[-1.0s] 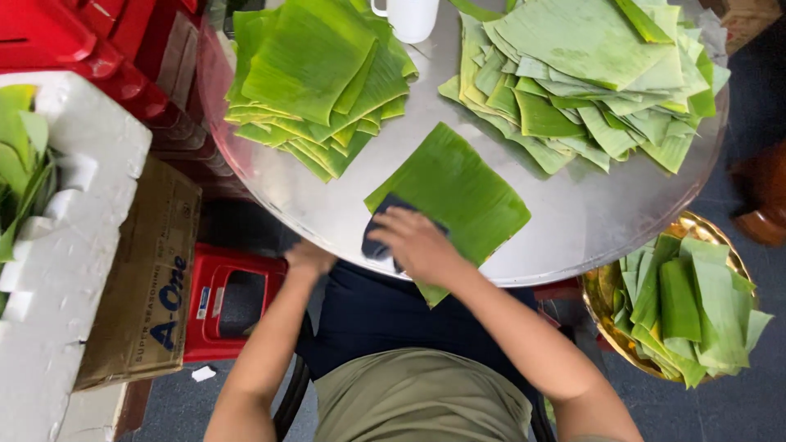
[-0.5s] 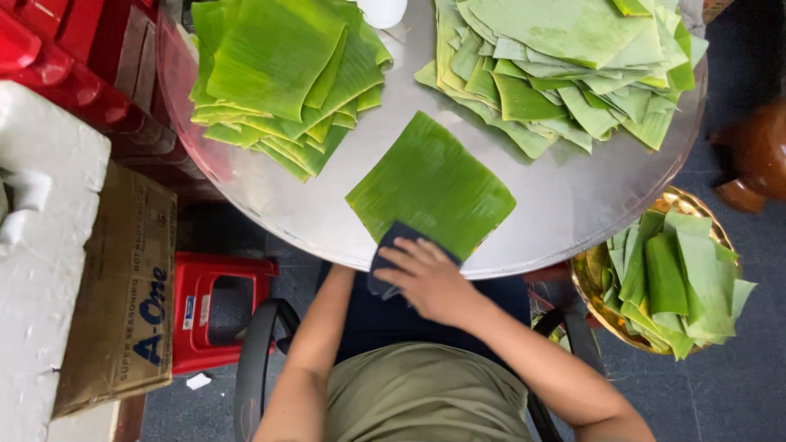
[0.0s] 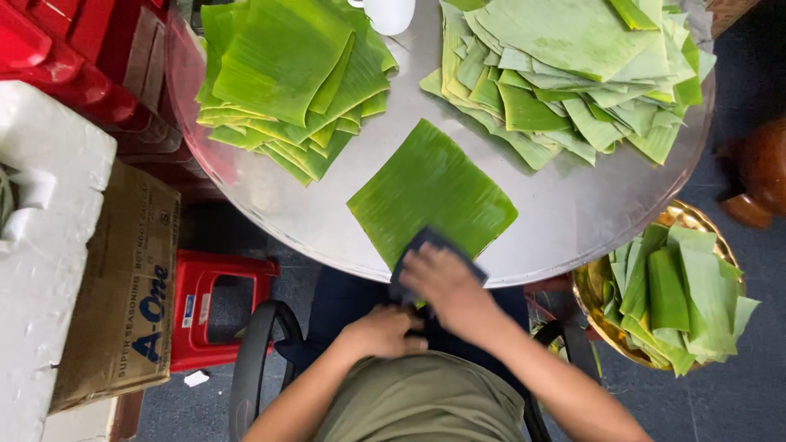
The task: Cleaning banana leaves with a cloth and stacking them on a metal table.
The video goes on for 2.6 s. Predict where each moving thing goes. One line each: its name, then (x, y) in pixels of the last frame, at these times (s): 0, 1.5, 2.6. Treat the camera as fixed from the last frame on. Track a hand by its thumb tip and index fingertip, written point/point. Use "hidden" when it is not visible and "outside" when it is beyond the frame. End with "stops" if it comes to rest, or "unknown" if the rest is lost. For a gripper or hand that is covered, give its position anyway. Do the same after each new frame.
dark blue cloth: (430, 262) (554, 290) (545, 300)
square green banana leaf: (432, 201) (297, 50) (305, 52)
left hand: (435, 342)/(420, 335) (253, 62)/(191, 55) (555, 79)/(610, 54)
right hand: (421, 294)/(403, 275) (567, 283)/(571, 271) (559, 293)/(556, 278)

